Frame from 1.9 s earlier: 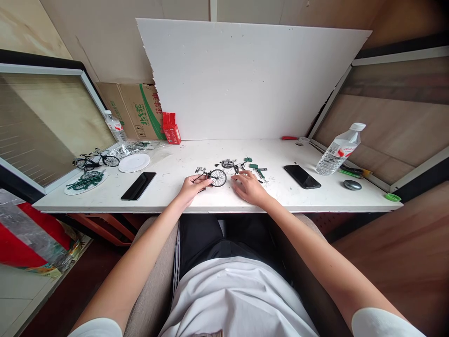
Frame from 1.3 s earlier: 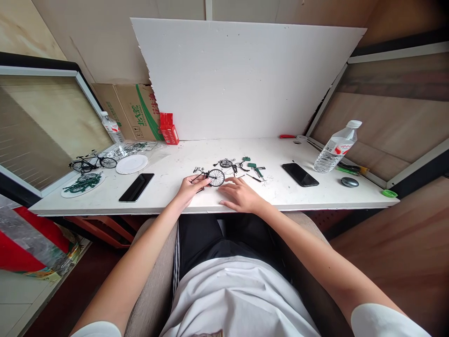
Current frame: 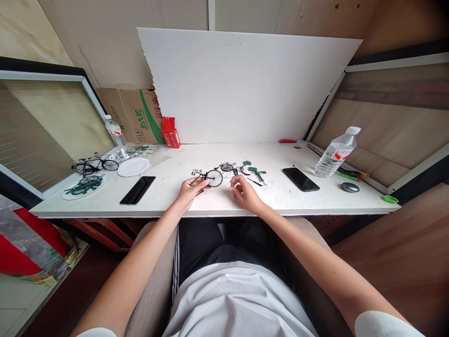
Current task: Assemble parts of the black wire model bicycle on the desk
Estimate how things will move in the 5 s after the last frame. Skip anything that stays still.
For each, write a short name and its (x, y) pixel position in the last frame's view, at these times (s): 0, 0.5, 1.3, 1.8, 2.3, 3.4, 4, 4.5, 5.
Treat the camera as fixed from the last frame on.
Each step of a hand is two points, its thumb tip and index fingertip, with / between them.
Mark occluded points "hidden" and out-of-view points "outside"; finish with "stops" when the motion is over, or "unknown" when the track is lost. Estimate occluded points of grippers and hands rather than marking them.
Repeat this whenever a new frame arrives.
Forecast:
black wire model bicycle: (207, 178) (209, 178) (217, 183) stops
left hand: (210, 181)/(207, 180) (211, 182)/(206, 180) (222, 187)/(216, 186) (224, 189)/(217, 189) stops
right hand: (231, 189)/(231, 184) (234, 184)/(237, 174) (227, 192)/(232, 176) (224, 192)/(229, 188) (222, 194)/(229, 189) (223, 193)/(231, 180) (223, 194)/(230, 181) stops

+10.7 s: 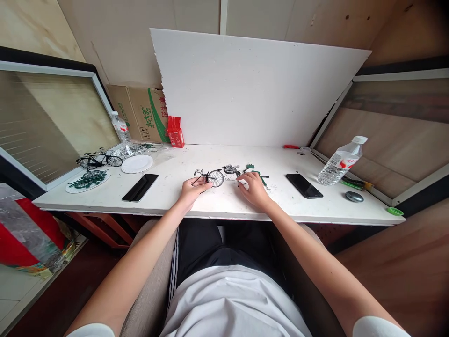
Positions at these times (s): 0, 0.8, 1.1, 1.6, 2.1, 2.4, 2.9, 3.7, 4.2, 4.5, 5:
right hand: (240, 183)/(236, 182) (232, 193)/(230, 196) (232, 193)/(229, 196) (230, 194)/(229, 197) (243, 180)/(240, 175) (253, 178)/(251, 173) (225, 173)/(224, 176) (225, 173)/(222, 176) (220, 172)/(218, 175) (223, 168)/(222, 169) (232, 180)/(233, 183)

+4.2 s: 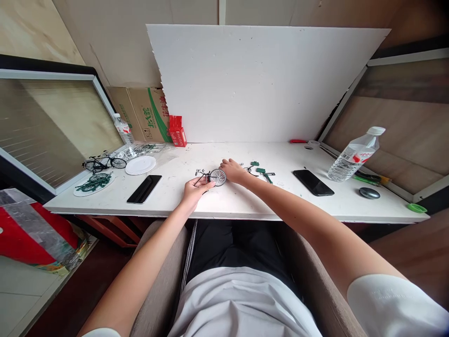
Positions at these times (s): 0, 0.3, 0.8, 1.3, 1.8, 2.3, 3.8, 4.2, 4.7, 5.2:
black wire model bicycle: (210, 177) (210, 177) (213, 181) (220, 183) (220, 185) stops
left hand: (215, 183)/(209, 179) (215, 184)/(209, 179) (219, 187)/(214, 182) (227, 191)/(220, 185) (227, 191)/(221, 186) (228, 191)/(221, 187) (227, 191)/(222, 189) stops
right hand: (224, 171)/(221, 174) (226, 167)/(225, 168) (236, 180)/(237, 183) (234, 186)/(235, 188) (235, 187)/(235, 188) (233, 188)/(230, 189) (230, 188)/(235, 193) (232, 187)/(235, 192) (232, 189)/(233, 189) (232, 186)/(237, 194)

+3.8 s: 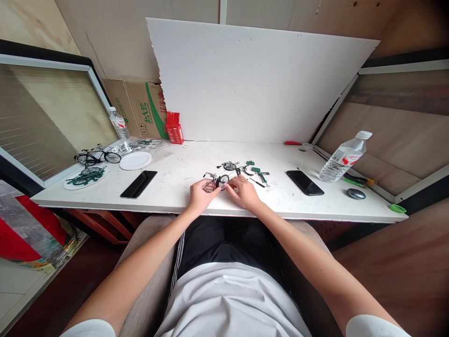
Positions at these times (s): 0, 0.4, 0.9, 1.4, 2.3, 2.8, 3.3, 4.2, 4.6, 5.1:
right hand: (225, 185)/(230, 190) (227, 184)/(230, 189) (227, 186)/(228, 186) (228, 183)/(232, 191) (232, 178)/(232, 177) (233, 179)/(231, 182) (232, 178)/(231, 178) (227, 184)/(230, 190) (227, 185)/(228, 188) (225, 185)/(227, 187)

